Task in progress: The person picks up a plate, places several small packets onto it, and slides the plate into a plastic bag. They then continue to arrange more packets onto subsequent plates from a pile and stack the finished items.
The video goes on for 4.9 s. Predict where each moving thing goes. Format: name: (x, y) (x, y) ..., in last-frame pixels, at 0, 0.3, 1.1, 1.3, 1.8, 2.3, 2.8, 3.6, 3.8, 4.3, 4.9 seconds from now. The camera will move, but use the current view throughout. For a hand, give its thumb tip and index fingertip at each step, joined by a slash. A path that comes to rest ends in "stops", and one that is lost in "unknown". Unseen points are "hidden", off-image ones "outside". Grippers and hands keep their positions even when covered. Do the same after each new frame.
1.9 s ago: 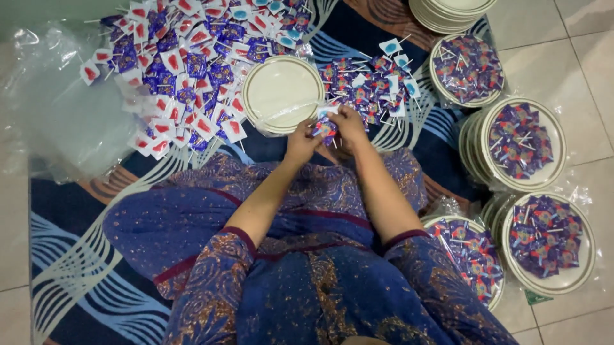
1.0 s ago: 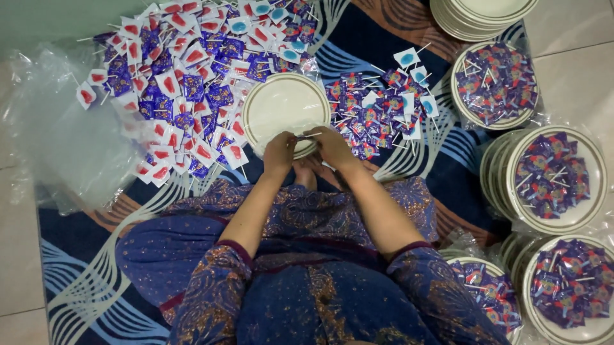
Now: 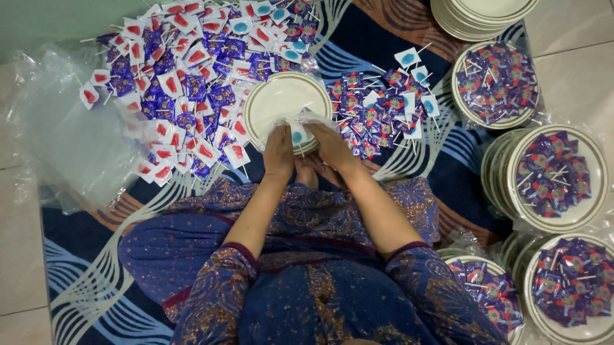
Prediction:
purple wrapped lollipop: (305, 116) (295, 107) stops
white-backed purple lollipop: (297, 136) (286, 118) (286, 118) (290, 118) (298, 123) stops
purple wrapped lollipop: hidden hidden hidden hidden hidden hidden hidden hidden hidden (363, 119) (319, 132)
left hand: (287, 134)/(287, 125) (288, 150)/(292, 135) (291, 143)/(290, 143) (292, 140)/(292, 136) (289, 142)/(289, 138) (283, 144)/(283, 136) (285, 140)/(287, 133) (287, 130)/(282, 126) (301, 147)/(300, 141) (306, 157)/(305, 145) (304, 151)/(305, 140)
right hand: (318, 136)/(305, 126) (317, 135)/(313, 131) (313, 145)/(306, 145) (315, 144)/(306, 144) (312, 146)/(306, 141) (312, 143)/(305, 140) (316, 140)/(308, 137) (305, 148)/(300, 132) (325, 132)/(319, 122) (358, 125)/(361, 112) (326, 132)/(321, 127)

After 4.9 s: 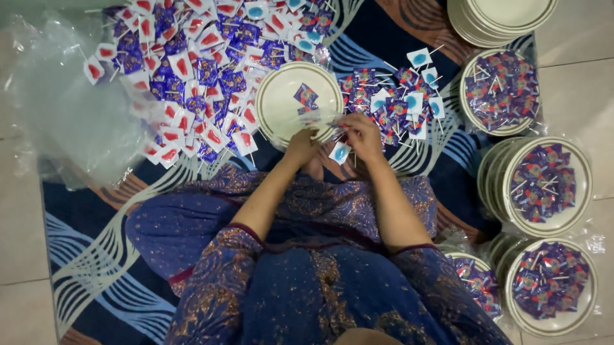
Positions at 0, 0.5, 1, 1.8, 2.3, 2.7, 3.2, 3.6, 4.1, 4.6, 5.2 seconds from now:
purple wrapped lollipop: (337, 126) (317, 131) (316, 131) (308, 124) (307, 123) (307, 123) (307, 123) (307, 123) hidden hidden hidden
purple wrapped lollipop: hidden hidden hidden hidden hidden hidden (376, 120) (382, 113) (319, 139) (312, 129) (310, 122)
left hand: (317, 143)/(318, 131) (306, 136)/(303, 129) (315, 140)/(318, 133) (316, 136)/(306, 125) (317, 142)/(313, 130) (318, 142)/(316, 130) (315, 145)/(313, 132) (315, 146)/(314, 132) (310, 142)/(312, 137) (299, 136)/(300, 133) (299, 131)/(291, 125)
right hand: (344, 126)/(339, 121) (324, 134)/(318, 128) (326, 135)/(321, 126) (353, 130)/(350, 119) (355, 121)/(362, 97) (362, 124)/(365, 112) (371, 123)/(378, 116) (372, 114)/(378, 107) (324, 134)/(323, 122) (373, 120)/(371, 115) (356, 144)/(360, 127)

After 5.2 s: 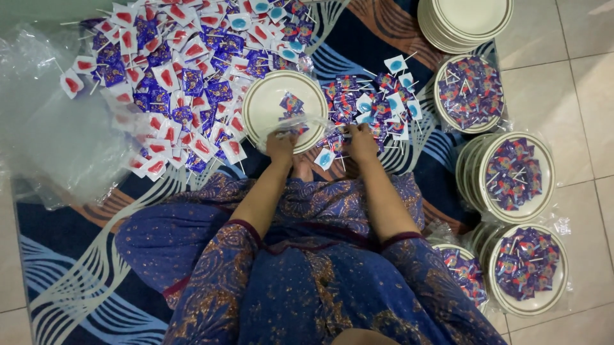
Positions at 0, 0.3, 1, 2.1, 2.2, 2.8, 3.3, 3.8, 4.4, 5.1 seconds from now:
bunch of purple lollipops: hidden hidden (382, 112) (346, 140) (345, 142) (302, 142) (306, 139) (305, 144) (304, 145) (300, 161)
left hand: (287, 137)/(279, 131) (296, 135)/(290, 132) (324, 148)/(322, 135) (348, 133)/(343, 124) (350, 137)/(345, 128) (299, 138)/(295, 130) (304, 140)/(303, 126) (294, 135)/(302, 137) (298, 146)/(296, 142) (304, 151)/(298, 143)
right hand: (342, 146)/(345, 130) (354, 133)/(355, 129) (377, 116)/(383, 110) (354, 126)/(352, 110) (351, 129)/(347, 114) (356, 134)/(368, 106) (374, 119)/(377, 106) (305, 161)/(299, 148) (305, 166)/(298, 143) (312, 146)/(312, 147)

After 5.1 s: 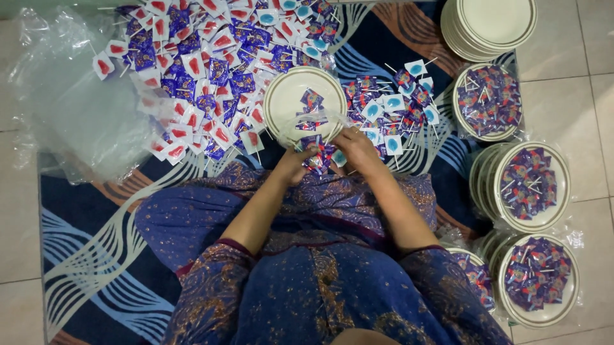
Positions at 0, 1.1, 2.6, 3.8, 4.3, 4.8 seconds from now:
bunch of purple lollipops: (318, 156) (292, 153) (290, 151) (310, 150) (311, 158) (295, 153)
left hand: (322, 146)/(316, 139) (291, 149)/(287, 142) (289, 141)/(284, 135) (311, 145)/(305, 140) (312, 148)/(308, 142) (299, 140)/(293, 136)
right hand: (330, 142)/(330, 143) (314, 133)/(312, 128) (317, 124)/(311, 123) (325, 146)/(324, 136) (332, 154)/(331, 150) (332, 132)/(333, 131)

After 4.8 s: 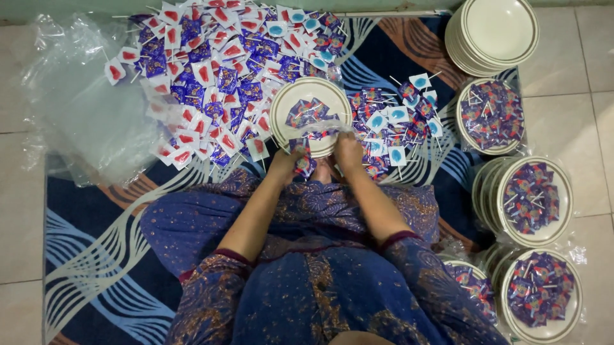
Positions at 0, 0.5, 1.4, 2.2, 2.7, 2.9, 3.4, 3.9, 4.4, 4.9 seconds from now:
bunch of purple lollipops: (302, 161) (304, 156) (318, 142) (311, 143) (312, 142) (311, 141) (300, 151) (305, 149) (312, 145) (312, 136)
left hand: (307, 149)/(301, 145) (307, 147)/(297, 144) (318, 141)/(305, 130) (313, 145)/(301, 134) (322, 144)/(303, 136) (317, 143)/(301, 137) (306, 151)/(300, 140) (307, 148)/(297, 141) (308, 149)/(310, 138) (305, 148)/(297, 134)
right hand: (338, 142)/(340, 140) (315, 142)/(320, 133) (328, 150)/(329, 140) (328, 144)/(325, 141) (321, 164)/(322, 157) (323, 163)/(327, 143) (328, 154)/(329, 152) (325, 142)/(322, 139) (326, 167)/(325, 161) (325, 148)/(323, 145)

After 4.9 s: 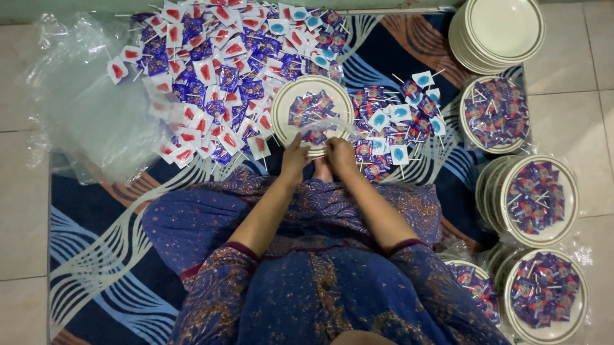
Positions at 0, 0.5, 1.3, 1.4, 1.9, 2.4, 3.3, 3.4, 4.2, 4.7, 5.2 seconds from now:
handful of purple and white lollipops: hidden hidden (393, 131) (393, 131) (400, 139) (344, 162) (325, 140) (326, 134) (300, 136) (310, 138) (307, 137)
left hand: (307, 148)/(298, 133) (308, 146)/(299, 131) (308, 153)/(309, 136) (308, 153)/(309, 135) (306, 152)/(306, 138) (326, 144)/(330, 135) (325, 144)/(314, 121) (320, 143)/(308, 121) (295, 140)/(282, 123) (308, 143)/(300, 124) (302, 143)/(295, 125)
right hand: (327, 147)/(325, 145) (307, 147)/(306, 136) (358, 152)/(383, 116) (358, 153)/(377, 121) (393, 141)/(396, 131) (356, 153)/(351, 140) (332, 145)/(337, 141) (342, 142)/(347, 139) (317, 148)/(316, 133) (323, 134)/(321, 125) (308, 167)/(310, 161)

